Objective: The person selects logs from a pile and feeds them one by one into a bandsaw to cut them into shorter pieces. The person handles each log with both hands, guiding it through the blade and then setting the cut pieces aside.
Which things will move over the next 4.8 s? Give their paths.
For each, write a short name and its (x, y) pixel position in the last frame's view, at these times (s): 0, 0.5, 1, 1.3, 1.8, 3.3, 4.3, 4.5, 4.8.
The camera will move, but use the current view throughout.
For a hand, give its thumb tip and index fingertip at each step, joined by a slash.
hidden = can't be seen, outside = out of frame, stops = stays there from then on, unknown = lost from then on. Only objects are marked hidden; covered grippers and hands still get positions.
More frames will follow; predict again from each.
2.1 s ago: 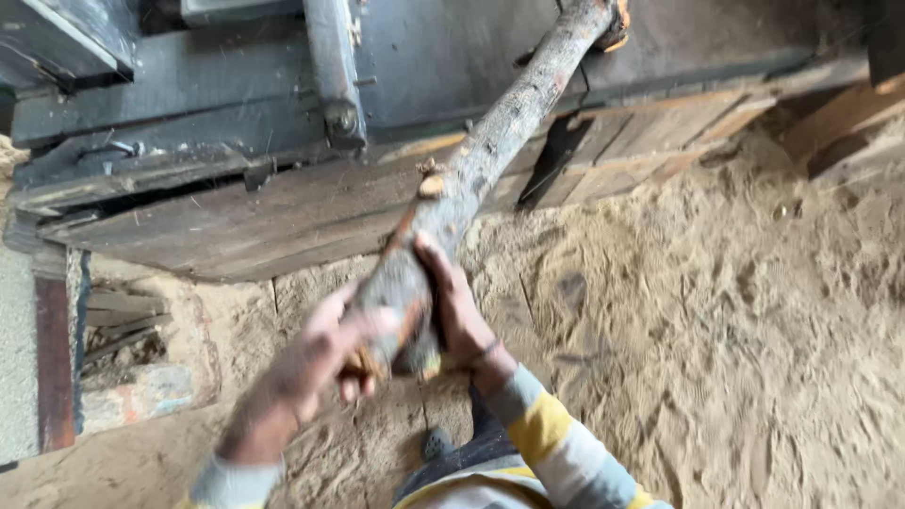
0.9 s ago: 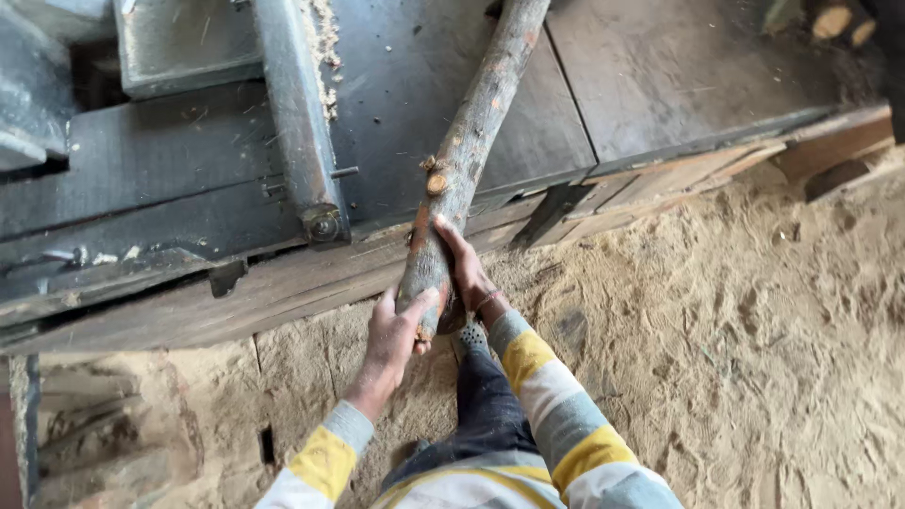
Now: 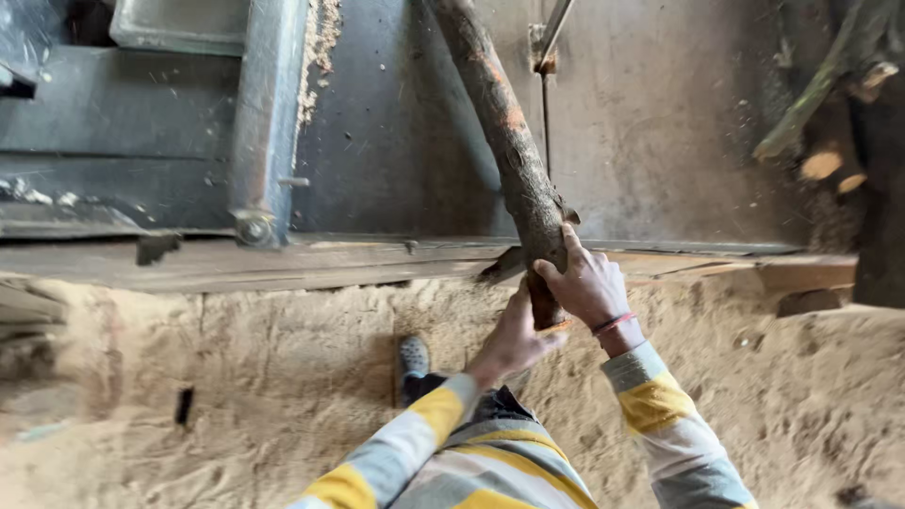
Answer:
thick grey log with orange marks: (506, 127) (531, 94) (538, 75) (546, 62) (568, 55) hidden hidden hidden hidden
thin rough-barked log with splintered end: hidden hidden hidden hidden hidden (677, 85) (540, 97) (512, 106) (483, 93)
left hand: (566, 337)/(540, 270) (605, 270)/(550, 202) (632, 251)/(571, 190) (633, 229)/(579, 165) (603, 187)/(569, 142) (588, 226)/(544, 210) (398, 262)/(409, 273) (386, 262)/(396, 259) (373, 249)/(385, 241)
right hand: (538, 264)/(570, 224) (584, 228)/(595, 165) (607, 202)/(618, 154) (603, 175)/(615, 131) (580, 130)/(594, 95) (589, 222)/(603, 181) (451, 225)/(499, 187) (433, 212)/(483, 181) (417, 202)/(468, 173)

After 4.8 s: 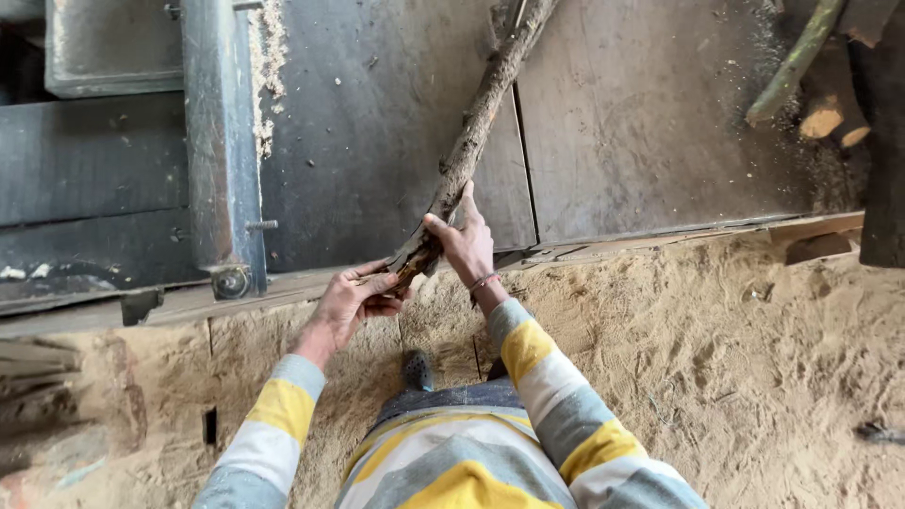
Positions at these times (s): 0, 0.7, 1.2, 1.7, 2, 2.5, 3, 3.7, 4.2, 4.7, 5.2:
thin rough-barked log with splintered end: (488, 99) outside hidden hidden hidden hidden hidden hidden hidden hidden hidden
slender curved greenish branch: (806, 49) (806, 49) (774, 46) (851, 49) (681, 155) (504, 225) (489, 178) (560, 110) (573, 109) hidden hidden
left hand: (391, 274)/(400, 262) (428, 126)/(428, 114) (545, 266)/(532, 245) (582, 277)/(567, 257) (590, 304)/(564, 275) (497, 430)/(444, 353) (480, 319)/(462, 279) (582, 258)/(569, 206) (575, 227)/(550, 183) (575, 273)/(563, 235) (627, 276)/(624, 240)
right hand: (429, 218)/(478, 180) (639, 178)/(634, 177) (687, 101)/(754, 77) (789, 140)/(783, 138) (573, 286)/(561, 297) (449, 360)/(454, 367) (442, 266)/(443, 279) (575, 215)/(584, 189) (543, 165)/(544, 153) (719, 72)/(717, 65) outside

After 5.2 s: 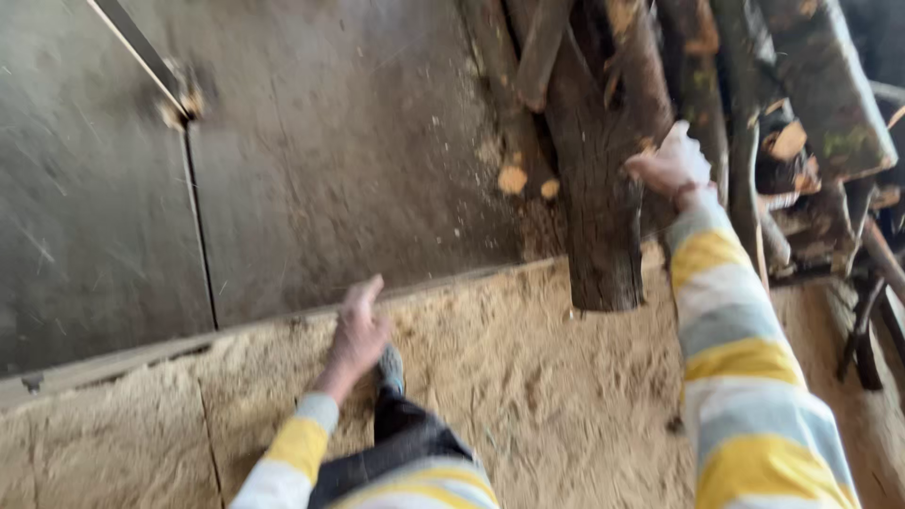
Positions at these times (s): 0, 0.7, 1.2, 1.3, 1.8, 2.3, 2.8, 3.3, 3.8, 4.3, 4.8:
long brown log with ragged forked end: (648, 92) (301, 267) (131, 493) outside outside outside outside (151, 417) (184, 416) (152, 321) (51, 248)
left hand: (380, 317)/(376, 279) (336, 431)/(279, 376) outside outside outside outside outside/(134, 486) outside/(288, 472) (379, 423)/(326, 389) (334, 360)/(288, 327) (170, 327)/(144, 276)
right hand: (627, 168)/(678, 129) (337, 339)/(333, 317) (198, 485)/(216, 451) outside/(204, 457) outside outside/(108, 474) (192, 375)/(224, 340) (369, 459)/(357, 447) (406, 381)/(388, 403) (367, 328)/(344, 344) (216, 292)/(236, 280)

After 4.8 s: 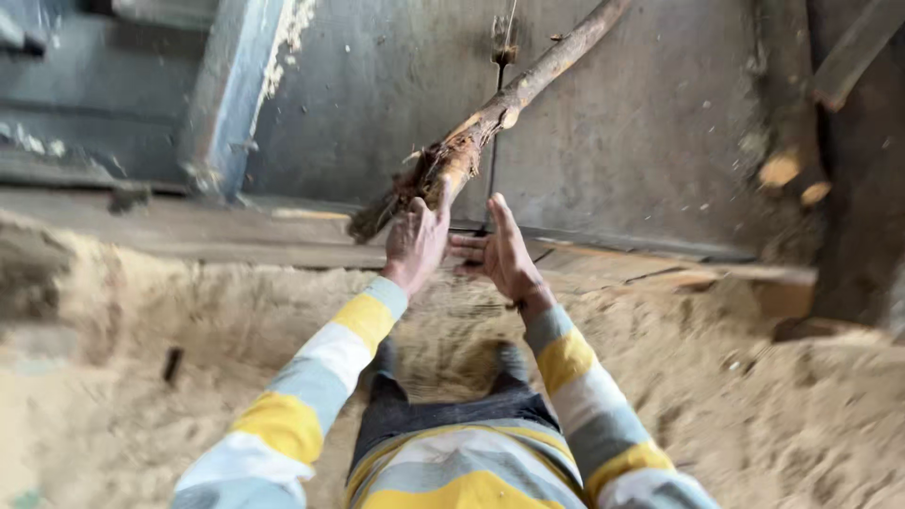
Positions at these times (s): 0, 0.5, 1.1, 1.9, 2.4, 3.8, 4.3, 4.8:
long brown log with ragged forked end: (509, 102) (513, 107) (506, 80) (437, 17) hidden hidden hidden hidden
smooth grey log with orange scar: (855, 49) (855, 49) (855, 49) hidden hidden (689, 198) (513, 268) (442, 263)
left hand: (432, 222)/(437, 174) (400, 225)/(384, 183) (400, 206)/(384, 188) (429, 122)/(406, 99) (586, 266)/(579, 203) (541, 326)/(527, 317) (454, 392)/(423, 365) (387, 365)/(389, 342)
right hand: (500, 199)/(489, 203) (438, 223)/(487, 199) (438, 191)/(482, 173) (618, 213)/(616, 213) (763, 176)/(801, 177) (536, 362)/(510, 336) (454, 420)/(421, 403) (372, 400)/(370, 385)

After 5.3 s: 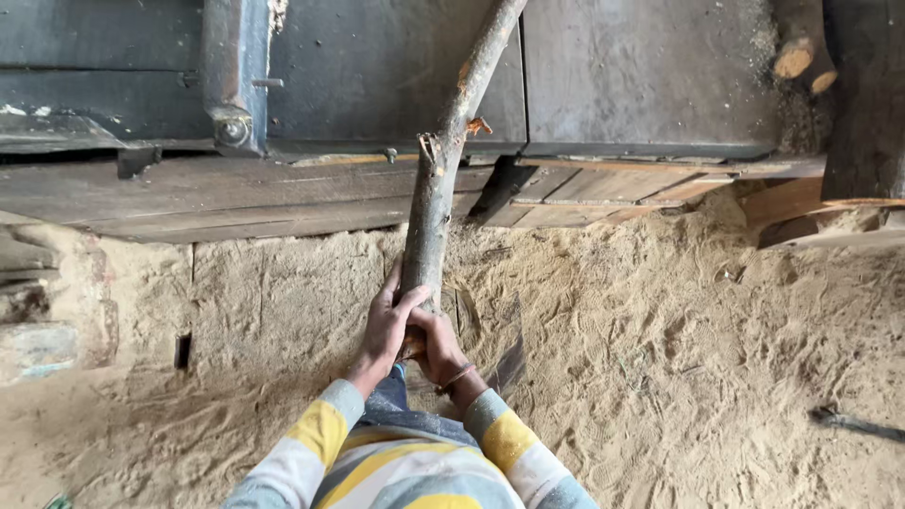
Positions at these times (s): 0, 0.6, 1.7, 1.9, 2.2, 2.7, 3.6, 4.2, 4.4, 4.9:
smooth grey log with orange scar: (452, 127) (472, 68) (531, 13) (534, 16) (558, 54) (589, 4) hidden hidden hidden hidden
knotty log with green patches and forked cut end: (799, 28) (799, 28) (799, 28) (799, 28) (799, 28) (799, 28) outside (744, 52) (737, 67) (685, 75)
left hand: (423, 300)/(404, 262) (476, 185)/(475, 172) (618, 128)/(560, 106) (611, 119)/(559, 98) (600, 142)/(567, 137) (600, 48)/(566, 44) (590, 133)/(555, 146) (668, 204)/(667, 231) (668, 212)/(667, 247) (588, 254)/(574, 283)
right hand: (411, 318)/(399, 324) (468, 204)/(493, 193) (592, 137)/(610, 85) (585, 131)/(605, 77) (589, 155)/(594, 114) (701, 118)/(759, 83) (721, 148)/(695, 156) (677, 231)/(689, 182) (664, 242)/(688, 180) (590, 287)/(620, 217)

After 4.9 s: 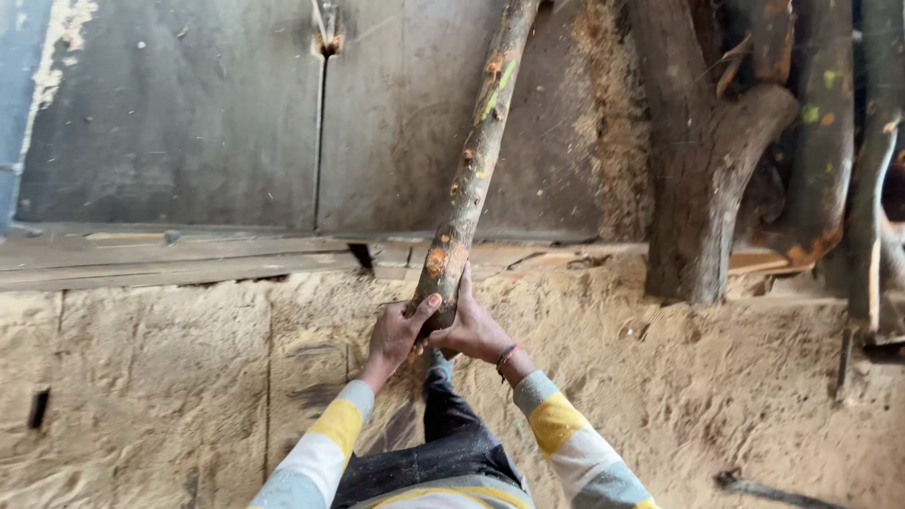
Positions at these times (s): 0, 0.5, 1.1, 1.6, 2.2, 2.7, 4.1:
knotty log with green patches and forked cut end: (484, 134) (345, 310) outside outside (229, 428) (247, 419) (215, 258)
left hand: (434, 304)/(429, 331) (330, 447)/(339, 460) outside outside outside outside (327, 394)/(351, 409)
right hand: (430, 340)/(477, 264) (318, 504)/(391, 406) outside/(354, 456) outside/(354, 474) outside/(313, 497) outside (327, 455)/(357, 359)

